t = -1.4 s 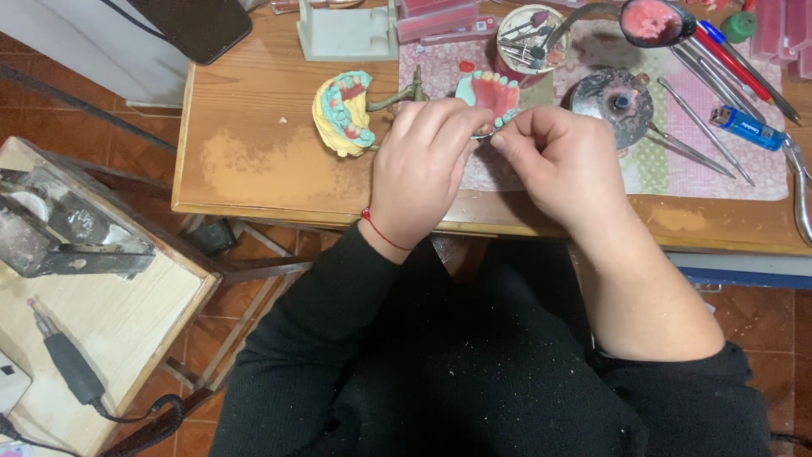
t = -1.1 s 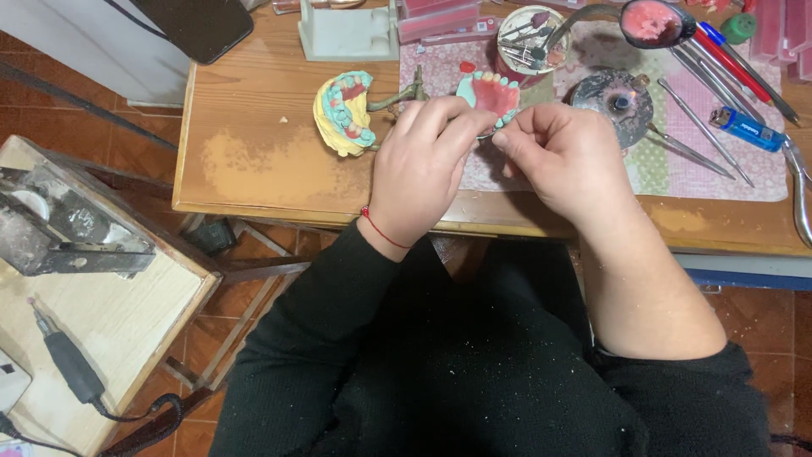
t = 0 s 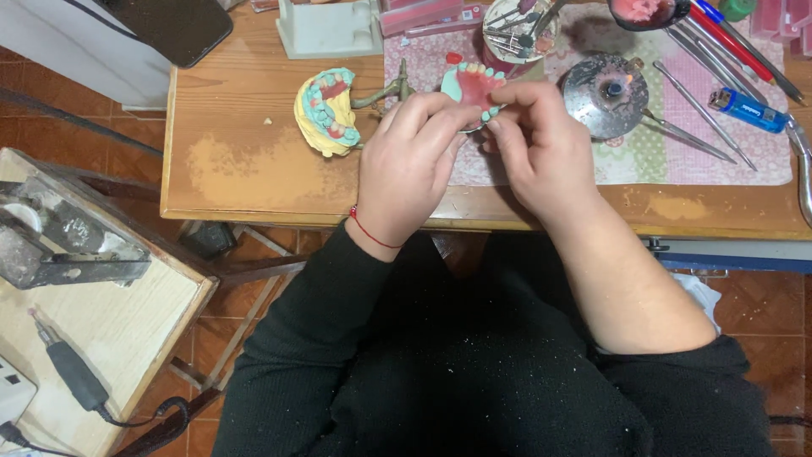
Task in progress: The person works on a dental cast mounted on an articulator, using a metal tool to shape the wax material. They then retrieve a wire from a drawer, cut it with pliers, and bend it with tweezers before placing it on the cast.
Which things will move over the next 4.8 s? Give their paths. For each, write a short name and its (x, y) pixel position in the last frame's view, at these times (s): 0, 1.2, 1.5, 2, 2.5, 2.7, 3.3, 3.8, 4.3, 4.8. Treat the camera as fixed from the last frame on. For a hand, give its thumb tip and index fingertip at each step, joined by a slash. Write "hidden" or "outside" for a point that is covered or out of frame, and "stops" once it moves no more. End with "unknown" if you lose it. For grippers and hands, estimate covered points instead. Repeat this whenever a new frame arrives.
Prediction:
dental casts on metal articulator: (472, 93) (453, 116) (453, 117) (449, 119) (451, 119) (450, 119) (447, 129) (442, 132) (427, 131) (425, 130)
metal wax carving tool: (691, 138) (691, 138) (691, 138) (691, 138) (691, 138) (691, 138) (652, 116) (583, 106) (502, 95) (496, 103)
left hand: (456, 134)/(474, 112) (435, 159)/(444, 138) (456, 160)/(443, 133) (455, 157)/(439, 136) (453, 155)/(440, 137) (452, 155)/(439, 137) (447, 163)/(436, 137) (446, 162)/(432, 138) (432, 166)/(421, 145) (435, 166)/(420, 146)
right hand: (496, 119)/(506, 94) (466, 147)/(465, 128) (471, 148)/(467, 129) (469, 150)/(471, 129) (471, 154)/(470, 133) (469, 154)/(471, 133) (674, 121)/(681, 125) (715, 141)/(723, 144) (478, 108)/(496, 111) (479, 116)/(499, 112)

